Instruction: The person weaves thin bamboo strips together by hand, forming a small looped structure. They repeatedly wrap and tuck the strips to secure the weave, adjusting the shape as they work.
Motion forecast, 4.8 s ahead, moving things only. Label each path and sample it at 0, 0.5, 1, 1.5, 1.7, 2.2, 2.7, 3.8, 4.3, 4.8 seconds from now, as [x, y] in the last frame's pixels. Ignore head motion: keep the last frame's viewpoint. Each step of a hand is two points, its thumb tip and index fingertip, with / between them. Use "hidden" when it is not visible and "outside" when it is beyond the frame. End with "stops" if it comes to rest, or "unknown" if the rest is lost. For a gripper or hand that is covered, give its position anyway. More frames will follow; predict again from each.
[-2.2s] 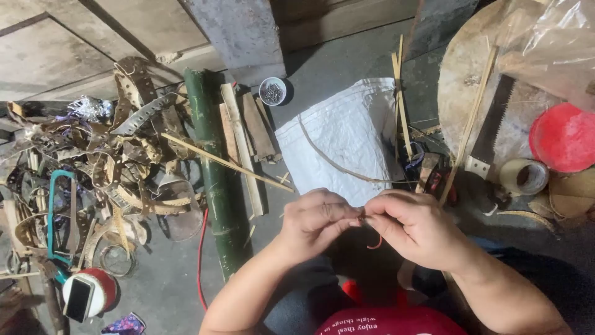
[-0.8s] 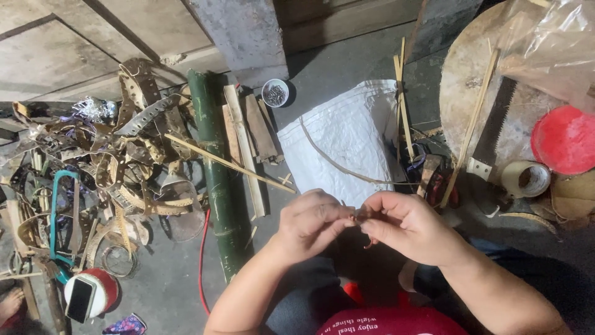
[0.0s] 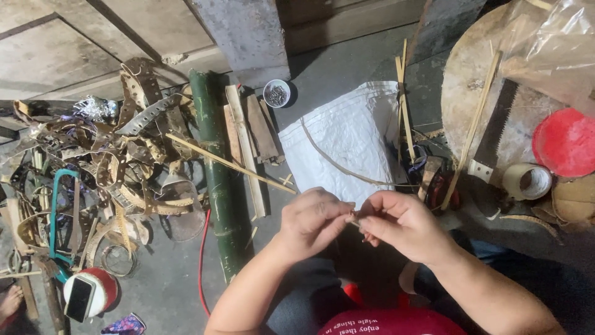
thin pinkish-red wire: [359, 220] [363, 215] [360, 214] [346, 210] [349, 206] [350, 186] [365, 181] [377, 173] [427, 160] [415, 190]
thin dark hooked wire: hidden hidden hidden hidden hidden hidden hidden [321, 173] [300, 162] [337, 170]
left hand: [353, 217]/[354, 209] [357, 216]/[361, 210] [360, 213]/[366, 205] [346, 203]/[350, 200] [349, 200]/[351, 199] [345, 190]/[347, 192] [353, 196]/[354, 188] [325, 175]/[325, 173] [299, 158]/[296, 159] [344, 167]/[342, 166]
right hand: [361, 223]/[358, 223] [362, 218]/[361, 226] [358, 217]/[367, 211] [356, 198]/[343, 194] [352, 198]/[350, 197] [355, 181]/[352, 171] [380, 169]/[371, 159] [390, 182]/[386, 171] [433, 137]/[434, 133] [363, 156]/[348, 151]

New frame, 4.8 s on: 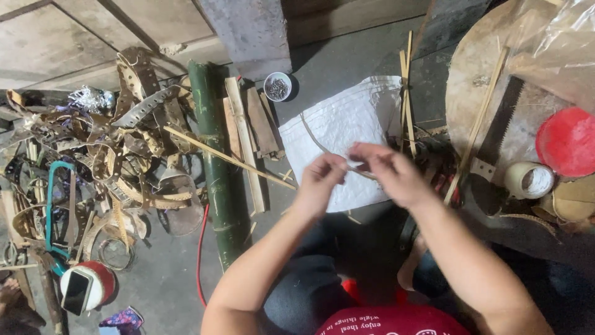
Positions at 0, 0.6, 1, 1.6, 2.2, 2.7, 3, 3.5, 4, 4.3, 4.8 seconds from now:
thin flexible bamboo strip: [327, 152] [327, 152] [363, 153] [444, 189] [426, 287] [436, 305] [428, 303] [412, 315] [414, 307] [413, 317] [422, 331]
thin pinkish-red wire: [418, 188] [407, 214] [388, 199] [431, 143] [417, 243] [437, 191] [428, 204] [401, 282] [400, 290] [403, 295] [410, 303]
left hand: [348, 164]/[345, 163] [303, 120]/[299, 119] [304, 119]/[298, 118] [229, 179]/[286, 200] [362, 227]/[346, 258] [372, 243]/[386, 264] [381, 248]/[383, 272] [356, 239]/[367, 258] [378, 284]/[384, 302] [373, 266]/[374, 295] [382, 275]/[379, 297]
right hand: [368, 154]/[352, 148] [425, 182]/[427, 189] [416, 172]/[414, 173] [549, 130]/[562, 118] [425, 224]/[402, 224] [409, 250]/[387, 243] [408, 261]/[385, 251] [401, 269]/[382, 258] [402, 279]/[373, 277] [396, 280]/[372, 284] [403, 291]/[374, 284]

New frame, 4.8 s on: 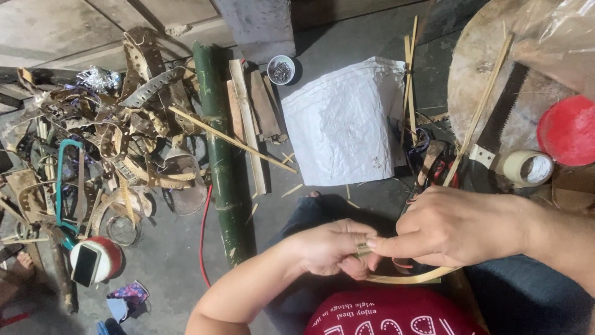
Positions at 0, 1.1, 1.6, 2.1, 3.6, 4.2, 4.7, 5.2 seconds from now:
thin flexible bamboo strip: [409, 279] [375, 230] [363, 195] [362, 221] [346, 130] [355, 128] [371, 140] [361, 136]
thin pinkish-red wire: [402, 264] [398, 238] [385, 196] [403, 158] [358, 187] [359, 192] [355, 204] [358, 217]
left hand: [377, 242]/[373, 263] [366, 238]/[375, 253] [352, 210]/[364, 225] [361, 231]/[374, 241] [345, 197]/[348, 211] [342, 201]/[346, 167] [345, 202]/[349, 196] [323, 180]/[331, 180]
right hand: [396, 255]/[368, 247] [392, 235]/[355, 227] [382, 199]/[360, 181] [373, 204]/[361, 203] [358, 192]/[349, 187] [363, 191]/[353, 189] [358, 205]/[351, 202] [355, 187]/[354, 180]

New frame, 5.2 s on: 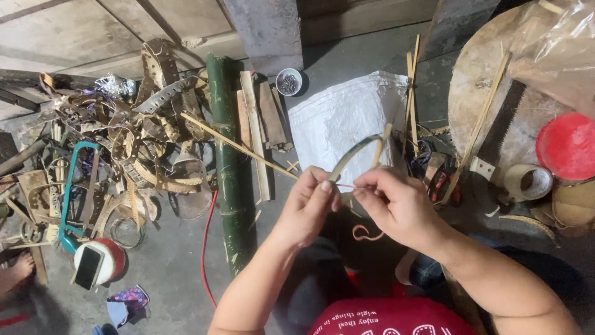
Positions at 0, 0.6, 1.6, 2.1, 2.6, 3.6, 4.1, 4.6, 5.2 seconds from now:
thin flexible bamboo strip: [364, 142] [379, 103] [398, 92] [405, 84] [399, 109] [400, 122] [395, 136] [384, 117] [393, 129]
thin pinkish-red wire: [361, 219] [382, 174] [430, 128] [411, 224] [409, 186] [404, 172] [427, 183] [389, 156] [383, 186]
left hand: [327, 183]/[335, 183] [351, 137]/[358, 138] [340, 165]/[354, 158] [363, 202]/[357, 200] [371, 189]/[366, 206] [373, 193]/[383, 205] [354, 166]/[371, 175] [365, 176]/[380, 178] [368, 175]/[369, 195]
right hand: [358, 190]/[357, 183] [370, 134]/[369, 131] [464, 71]/[463, 76] [430, 172]/[422, 177] [388, 190]/[380, 183] [375, 170]/[374, 165] [445, 141]/[427, 147] [403, 156]/[397, 156] [391, 174]/[379, 169]

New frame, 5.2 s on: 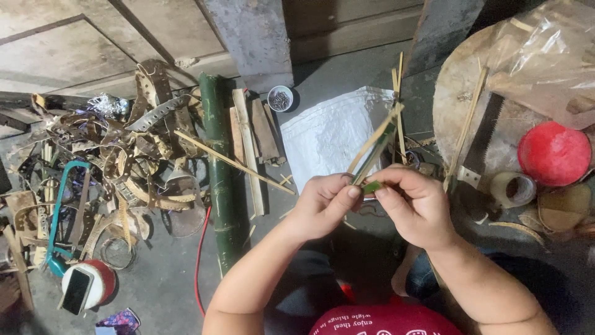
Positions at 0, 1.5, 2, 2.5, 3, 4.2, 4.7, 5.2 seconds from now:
thin flexible bamboo strip: [378, 142] [382, 144] [394, 155] [393, 151] [391, 146] [403, 164] [392, 154] [368, 155]
thin pinkish-red wire: [372, 197] [354, 221] [365, 229] [376, 213] [377, 179] [373, 195] [381, 204] [374, 186]
left hand: [357, 187]/[359, 206] [362, 189]/[358, 197] [370, 202]/[367, 207] [371, 200]/[368, 205] [371, 198]/[363, 205] [371, 188]/[370, 185] [361, 183]/[356, 184] [374, 212]/[376, 208]
right hand: [379, 186]/[367, 181] [375, 174]/[366, 176] [388, 184]/[373, 188] [380, 186]/[368, 178] [379, 191]/[382, 198] [380, 189]/[376, 186] [393, 212]/[390, 215] [371, 164]/[360, 161]

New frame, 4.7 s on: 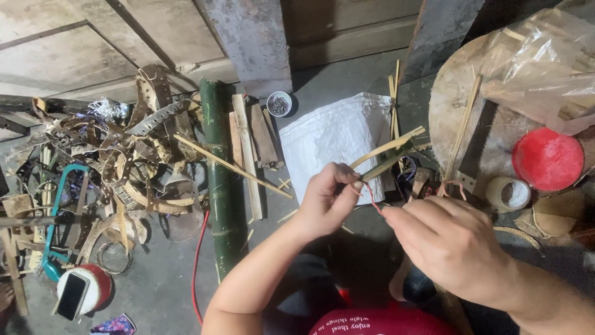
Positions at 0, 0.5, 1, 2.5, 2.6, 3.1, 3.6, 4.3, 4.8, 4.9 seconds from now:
thin flexible bamboo strip: [388, 156] [364, 158] [370, 161] [358, 129] [356, 127] [353, 127] [354, 127] [351, 128] [350, 138] [338, 141]
thin pinkish-red wire: [377, 205] [370, 188] [377, 217] [363, 141] [331, 118] [317, 142] [321, 145] [318, 149] [322, 156] [324, 149]
left hand: [357, 185]/[353, 186] [370, 214]/[372, 210] [377, 218]/[386, 207] [310, 146]/[307, 150] [308, 145]/[303, 149] [310, 144]/[305, 148] [313, 144]/[309, 147] [311, 140]/[305, 143] [318, 144]/[312, 146] [321, 144]/[317, 147]
right hand: [388, 213]/[385, 215] [367, 166]/[356, 163] [386, 194]/[385, 206] [363, 151]/[360, 151] [348, 153]/[345, 146] [332, 148]/[330, 152] [334, 158]/[321, 151] [330, 155]/[323, 157] [332, 168]/[333, 172] [333, 157]/[335, 162]

